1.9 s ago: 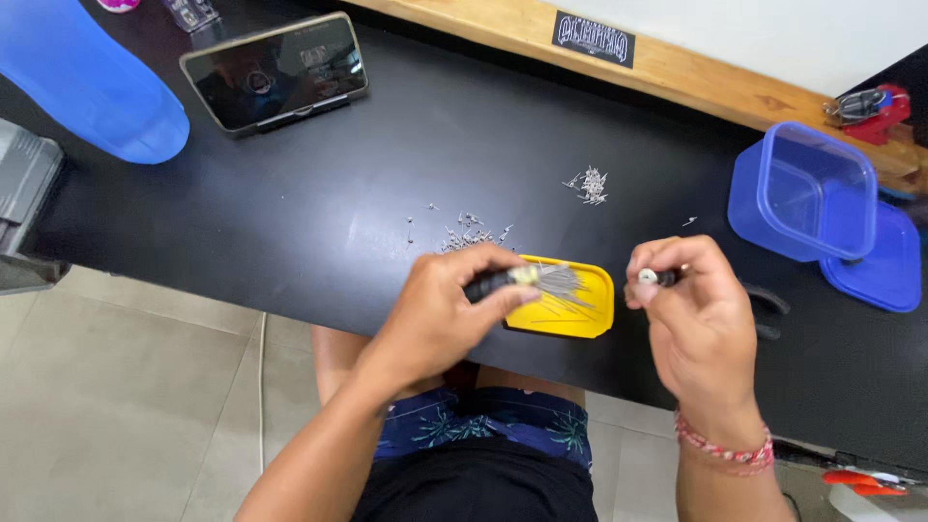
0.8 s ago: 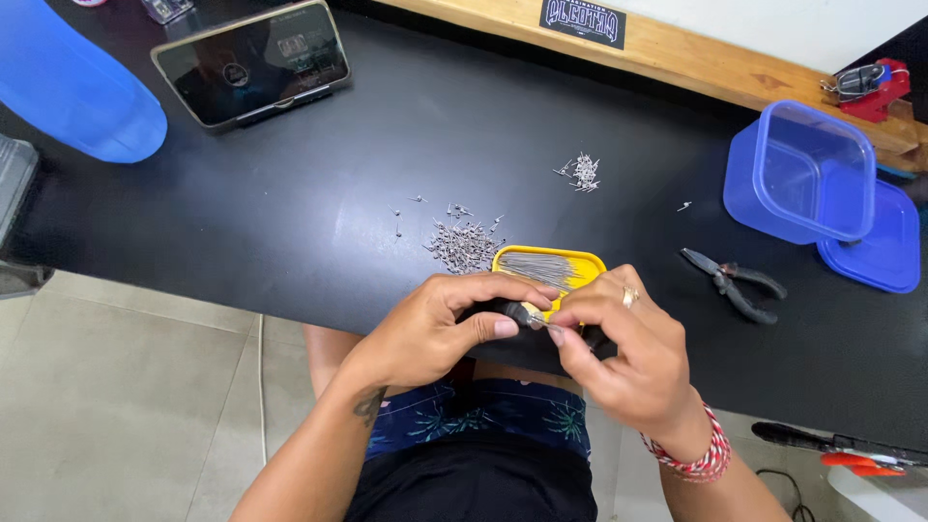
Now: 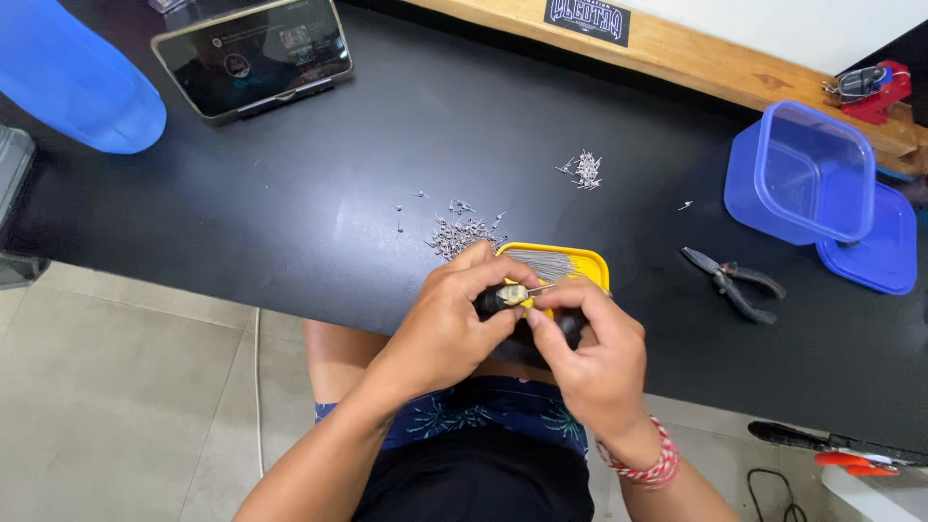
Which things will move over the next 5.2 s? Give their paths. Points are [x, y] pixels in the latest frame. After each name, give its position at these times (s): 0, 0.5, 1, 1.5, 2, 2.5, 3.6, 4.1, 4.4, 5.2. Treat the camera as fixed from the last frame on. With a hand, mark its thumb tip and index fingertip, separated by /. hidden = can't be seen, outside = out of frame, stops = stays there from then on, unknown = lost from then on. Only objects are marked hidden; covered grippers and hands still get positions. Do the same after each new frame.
black-handled tool with yellowish tip: [499, 299] [511, 302] [522, 304] [525, 298] [535, 300] [520, 292] [479, 282] [516, 305] [513, 302] [505, 295]
black-handled tool with round metal tip: [571, 326] [554, 297] [562, 300] [558, 299] [566, 300] [579, 290] [593, 289] [599, 338] [598, 338] [570, 290]
thin metal wire: hidden hidden hidden hidden hidden hidden hidden [545, 317] [544, 312] [538, 291]
left hand: [519, 308]/[534, 287] [519, 314]/[534, 294] [518, 317]/[533, 283] [520, 305]/[547, 279] [526, 298]/[554, 287] [526, 311]/[534, 278] [503, 295]/[509, 262] [520, 317]/[551, 295] [521, 316]/[548, 296] [511, 309]/[527, 286]
right hand: [537, 312]/[539, 304] [562, 311]/[557, 304] [565, 297]/[557, 297] [570, 280]/[568, 323] [581, 275]/[577, 332] [574, 303]/[570, 278] [563, 282]/[564, 290] [559, 319]/[556, 320] [561, 318]/[556, 321] [573, 302]/[565, 281]

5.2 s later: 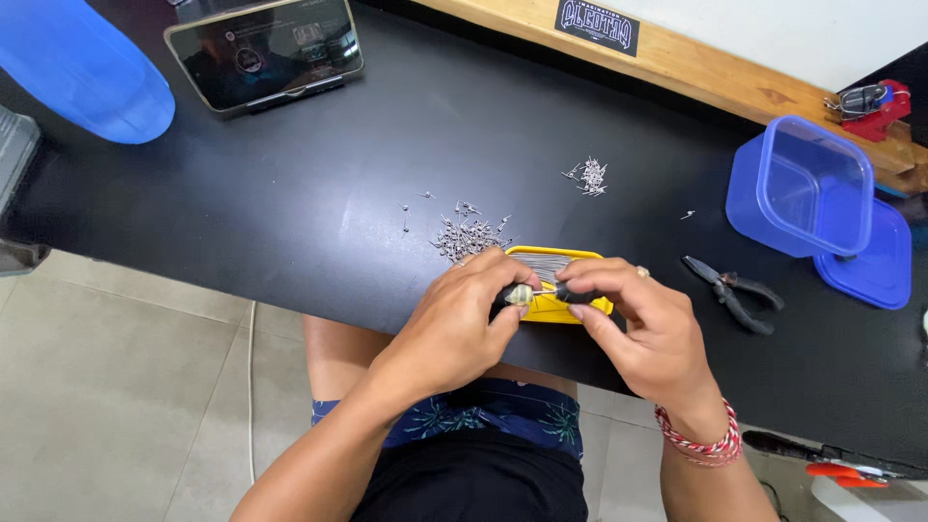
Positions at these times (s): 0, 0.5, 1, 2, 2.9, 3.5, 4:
black-handled tool with yellowish tip: [510, 296] [524, 304] [531, 295] [531, 293] [466, 266] [500, 284] [527, 305]
black-handled tool with round metal tip: [576, 293] [566, 304] [569, 297] [569, 295] [576, 286] [603, 300] [609, 341]
thin metal wire: [544, 293] [549, 325] hidden hidden hidden hidden hidden
thin metal wire: hidden hidden hidden hidden hidden [548, 288] [558, 320]
left hand: [516, 310]/[533, 288] [520, 320]/[532, 296] [517, 300]/[538, 288] [524, 303]/[542, 282] [492, 276]/[493, 247] [519, 297]/[534, 270] [534, 317]/[561, 298]
right hand: [578, 305]/[571, 283] [566, 321]/[566, 290] [560, 308]/[566, 280] [577, 290]/[567, 300] [551, 274]/[556, 279] [567, 288]/[568, 293] [563, 319]/[563, 319]

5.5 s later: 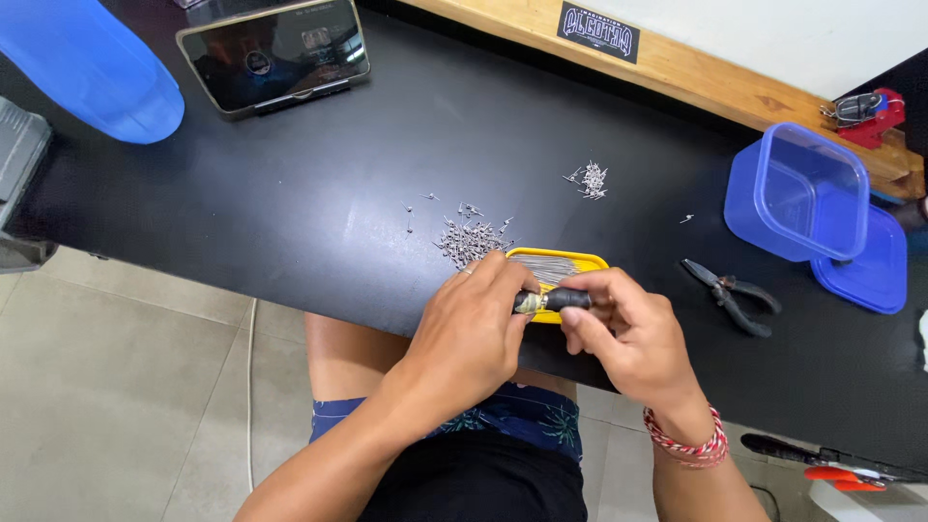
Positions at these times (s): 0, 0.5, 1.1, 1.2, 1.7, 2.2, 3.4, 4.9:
black-handled tool with yellowish tip: [525, 302] [529, 293] [541, 299] [542, 293] [508, 278] [441, 257] [514, 295] [520, 300]
black-handled tool with round metal tip: [568, 300] [569, 293] [571, 299] [575, 294] [648, 274] [576, 293] [605, 336] [564, 297]
left hand: [520, 315]/[533, 291] [518, 300]/[536, 285] [527, 293]/[559, 288] [527, 291]/[557, 287] [532, 296]/[532, 268] [465, 263]/[435, 248] [524, 307]/[550, 287] [514, 314]/[529, 290]
right hand: [571, 313]/[565, 290] [562, 307]/[570, 280] [593, 271]/[583, 338] [558, 299]/[569, 268] [636, 292]/[651, 265] [552, 283]/[555, 280] [565, 315]/[547, 310] [570, 311]/[561, 284]

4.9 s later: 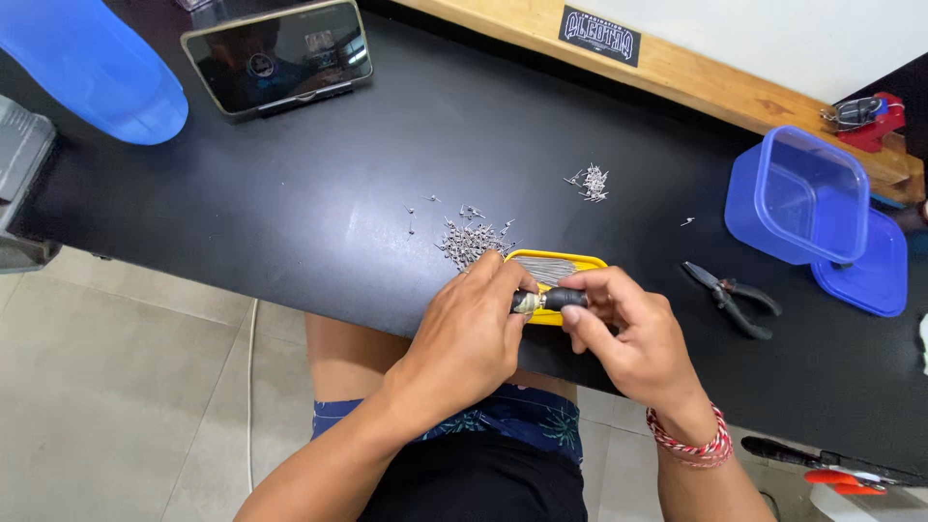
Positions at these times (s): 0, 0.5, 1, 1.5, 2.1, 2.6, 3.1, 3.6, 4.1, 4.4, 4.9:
black-handled tool with yellowish tip: [522, 302] [525, 291] [535, 294] [527, 292] [438, 253] [480, 273] [483, 274] [514, 291] [536, 310] [516, 311] [513, 302]
black-handled tool with round metal tip: [566, 299] [564, 292] [560, 296] [584, 291] [585, 299] [589, 300] [587, 304] [614, 316] [613, 346] [595, 340] [584, 301]
thin metal wire: hidden hidden hidden hidden hidden hidden hidden [558, 298] [564, 325] [555, 302] [548, 301]
left hand: [516, 316]/[530, 291] [511, 297]/[536, 280] [518, 294]/[561, 274] [531, 312]/[542, 279] [449, 266]/[420, 262] [507, 293]/[506, 249] [511, 287]/[510, 254] [527, 300]/[544, 274] [538, 324]/[569, 304] [541, 328]/[554, 292] [520, 318]/[537, 299]
right hand: [572, 313]/[563, 286] [561, 304]/[564, 281] [575, 289]/[571, 328] [580, 304]/[580, 274] [563, 290]/[566, 291] [562, 286]/[567, 292] [561, 291]/[564, 294] [575, 300]/[574, 306] [570, 326]/[572, 327] [562, 322]/[554, 314] [581, 315]/[583, 294]

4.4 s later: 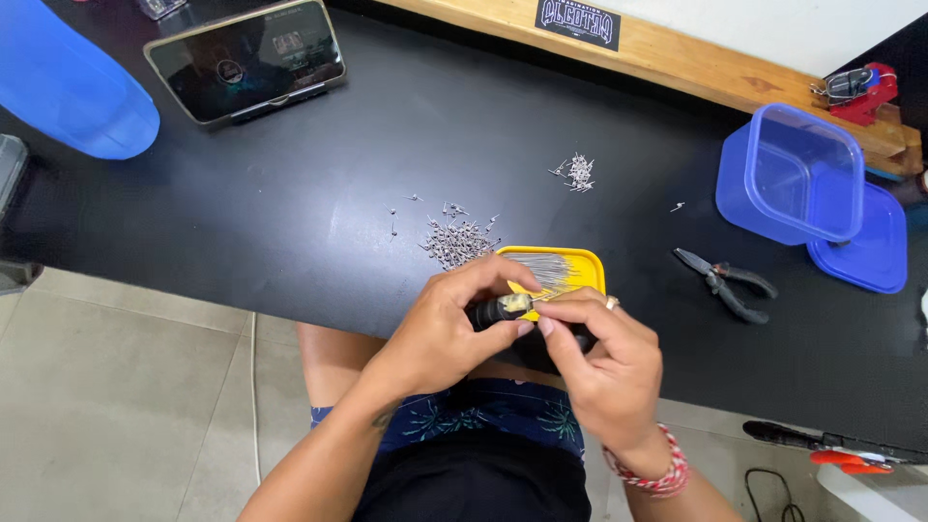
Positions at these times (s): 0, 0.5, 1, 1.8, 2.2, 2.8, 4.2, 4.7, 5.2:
black-handled tool with yellowish tip: [499, 309] [496, 299] [510, 305] [529, 304] [531, 299] [500, 284] [461, 268] [507, 307] [503, 302]
black-handled tool with round metal tip: [580, 335] [569, 295] [554, 305] [561, 304] [560, 299] [621, 271] [571, 283] [594, 333] [589, 331]
thin metal wire: [538, 297] [533, 297] [532, 335] [536, 321] hidden hidden hidden hidden hidden
thin metal wire: hidden hidden hidden hidden hidden hidden hidden [543, 326] [541, 306]
left hand: [525, 325]/[536, 288] [505, 315]/[521, 295] [512, 318]/[522, 298] [513, 298]/[545, 298] [514, 297]/[549, 289] [523, 301]/[522, 268] [485, 286]/[485, 242] [512, 318]/[541, 298] [510, 320]/[527, 293]
right hand: [546, 317]/[537, 310] [566, 309]/[567, 288] [555, 324]/[556, 289] [584, 264]/[574, 356] [581, 269]/[569, 334] [619, 288]/[634, 267] [545, 271]/[549, 277] [560, 327]/[564, 331] [548, 324]/[546, 315]

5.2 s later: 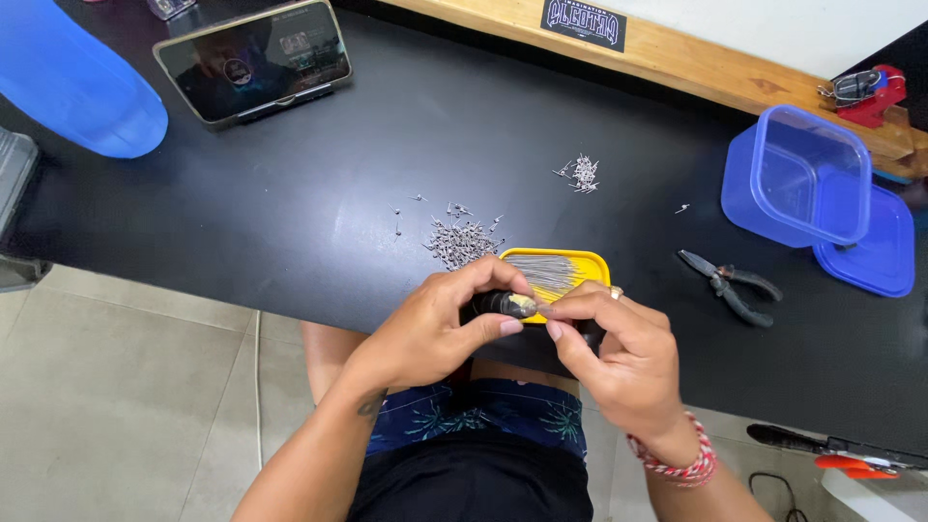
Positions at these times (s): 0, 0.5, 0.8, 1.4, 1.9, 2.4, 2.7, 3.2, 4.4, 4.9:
black-handled tool with yellowish tip: [505, 303] [487, 294] [506, 300] [527, 307] [531, 301] [529, 293] [520, 291] [425, 257] [482, 275] [506, 300]
black-handled tool with round metal tip: [590, 332] [559, 296] [547, 298] [558, 305] [563, 302] [553, 293] [562, 293] [621, 286] [593, 284] [598, 335]
thin metal wire: [542, 307] [524, 286] [529, 297] hidden hidden hidden hidden hidden hidden hidden
left hand: [511, 320]/[528, 295] [499, 307]/[514, 286] [512, 315]/[524, 296] [512, 308]/[544, 294] [517, 298]/[548, 295] [514, 293]/[543, 286] [514, 303]/[529, 281] [438, 273]/[406, 277] [503, 286]/[512, 257] [514, 311]/[541, 292]
right hand: [550, 325]/[547, 316] [555, 308]/[561, 290] [556, 307]/[548, 299] [579, 274]/[560, 339] [583, 260]/[575, 354] [566, 281]/[556, 281] [564, 294]/[557, 285] [582, 276]/[579, 274] [564, 277]/[565, 283] [557, 318]/[548, 322]

